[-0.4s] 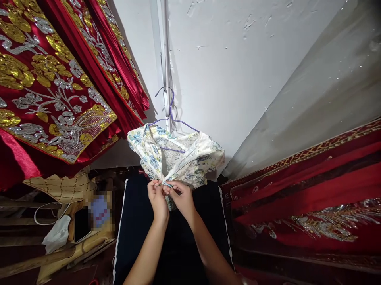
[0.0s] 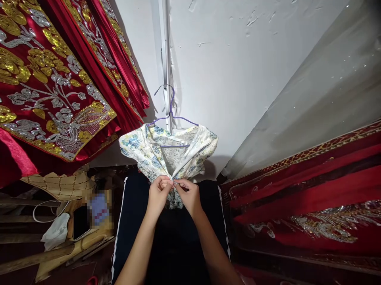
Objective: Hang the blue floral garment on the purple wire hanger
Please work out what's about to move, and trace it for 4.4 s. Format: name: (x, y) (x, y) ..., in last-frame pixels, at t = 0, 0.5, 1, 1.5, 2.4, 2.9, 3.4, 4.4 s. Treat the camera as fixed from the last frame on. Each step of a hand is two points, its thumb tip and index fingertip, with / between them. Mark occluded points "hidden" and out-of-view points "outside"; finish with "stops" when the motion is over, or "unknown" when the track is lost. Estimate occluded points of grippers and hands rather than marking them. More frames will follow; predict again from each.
blue floral garment: (170, 158) (171, 157) (178, 158) (171, 167) (185, 165) (168, 181) (159, 186) (167, 202)
left hand: (174, 182)/(171, 182) (175, 174)/(171, 183) (168, 130)/(169, 136) (172, 140)/(172, 145) (157, 137)/(156, 141) (132, 153)/(138, 155) (182, 192)/(182, 202) (161, 176)/(151, 189)
right hand: (176, 185)/(173, 182) (175, 184)/(175, 188) (172, 181)/(173, 184) (173, 140)/(175, 145) (238, 169)/(233, 172) (198, 172)/(199, 171) (174, 167)/(164, 178) unknown

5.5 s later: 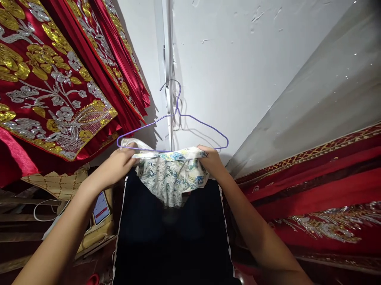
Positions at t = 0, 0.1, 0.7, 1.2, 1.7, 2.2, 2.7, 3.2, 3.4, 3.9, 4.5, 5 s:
blue floral garment: (171, 174) (173, 174) (167, 173) (167, 170) (165, 167) (185, 167) (189, 170) (181, 162) (183, 161) (170, 178) (150, 176) (173, 157)
purple wire hanger: (176, 128) (176, 128) (176, 128) (176, 128) (175, 130) (176, 128) (172, 123) (171, 125) (175, 119) (158, 141) (133, 144) (166, 113)
left hand: (140, 160)/(139, 164) (141, 154)/(140, 159) (129, 158)/(125, 158) (130, 146)/(129, 145) (140, 134)/(144, 127) (141, 134)/(150, 129) (139, 127)/(148, 130) (139, 133)/(140, 132) (137, 124)/(138, 125) (160, 141)/(163, 141) (125, 139)/(125, 136) (161, 155)/(165, 141)
right hand: (199, 157)/(199, 159) (201, 157)/(201, 159) (195, 156)/(195, 160) (195, 155)/(201, 161) (192, 158)/(196, 164) (224, 152)/(232, 156) (205, 130)/(212, 147) (222, 137)/(209, 145) (230, 131)/(222, 139) (184, 206)/(176, 194) (192, 144)/(188, 151) (222, 118)/(217, 125)

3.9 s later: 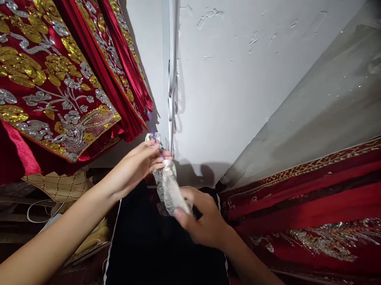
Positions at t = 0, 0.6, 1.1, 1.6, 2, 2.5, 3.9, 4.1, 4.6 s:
blue floral garment: (168, 184) (148, 181) (172, 163) (172, 167) (172, 170) (169, 165) (175, 165) (174, 162) (168, 172)
purple wire hanger: (158, 147) (133, 149) (167, 121) (171, 132) (168, 133) stops
left hand: (160, 147)/(163, 147) (126, 143)/(127, 140) (160, 161)/(164, 147) (160, 176)/(161, 165) (168, 188)/(164, 191) (168, 190)/(169, 192) (162, 138)/(147, 136) (169, 144)/(157, 143) (169, 150)/(159, 151)
right hand: (180, 213)/(173, 200) (190, 151)/(187, 158) (220, 128)/(216, 134) (226, 139)/(220, 141) (222, 149)/(216, 150) (170, 193)/(171, 188) (167, 189)/(173, 197) (171, 188)/(174, 192) (173, 147)/(172, 151)

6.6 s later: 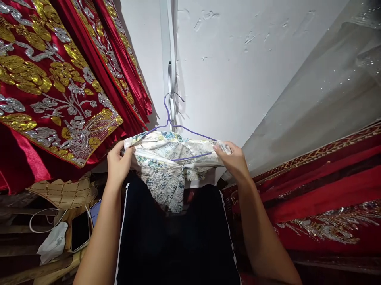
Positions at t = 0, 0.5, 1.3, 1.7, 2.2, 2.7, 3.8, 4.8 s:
blue floral garment: (173, 165) (175, 172) (172, 204) (176, 210) (176, 191) (160, 195) (178, 176) (182, 172)
left hand: (131, 149)/(134, 144) (128, 148)/(133, 149) (170, 199)/(174, 196) (154, 207)/(164, 183) (157, 196)/(149, 203) (145, 192)/(129, 203) (134, 152)/(143, 144) (134, 142)/(137, 139)
right hand: (215, 146)/(217, 147) (215, 153)/(209, 159) (170, 179)/(169, 193) (171, 185)/(169, 190) (193, 167)/(188, 164) (187, 159)/(180, 149) (216, 158)/(225, 134) (224, 149)/(205, 149)

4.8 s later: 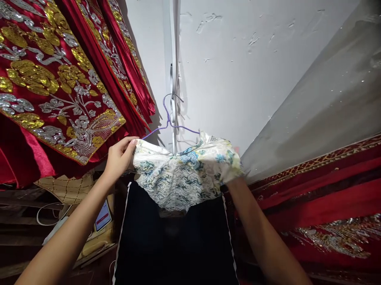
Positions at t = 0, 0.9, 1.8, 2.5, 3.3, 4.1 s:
blue floral garment: (182, 173) (166, 227) (186, 170) (175, 169) (171, 166) (183, 164)
purple wire hanger: (170, 133) (161, 196) (203, 132) (178, 138) (194, 137) (194, 137)
left hand: (136, 141)/(139, 139) (178, 183)/(191, 166) (130, 157)/(141, 159) (178, 179)/(178, 169) (183, 196)/(191, 193) (181, 148)/(174, 141)
right hand: (225, 151)/(206, 151) (176, 177)/(174, 152) (260, 143)/(246, 143) (235, 151)/(226, 152) (178, 197)/(180, 197) (178, 189)/(182, 191)

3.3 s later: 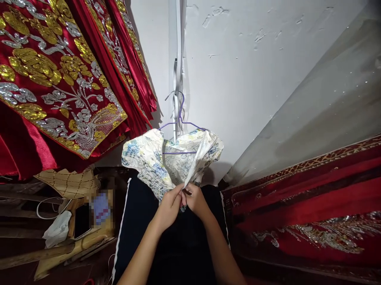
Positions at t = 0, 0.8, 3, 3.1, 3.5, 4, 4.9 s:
blue floral garment: (171, 162) (184, 161) (186, 170) (182, 172) (171, 173) (172, 200) (174, 187)
left hand: (183, 192)/(191, 190) (184, 144)/(177, 137) (167, 147)/(156, 138) (163, 147)/(161, 146) (179, 175)/(186, 182) (171, 177)/(171, 186) (155, 172)/(147, 181)
right hand: (178, 193)/(180, 194) (178, 185)/(182, 187) unknown

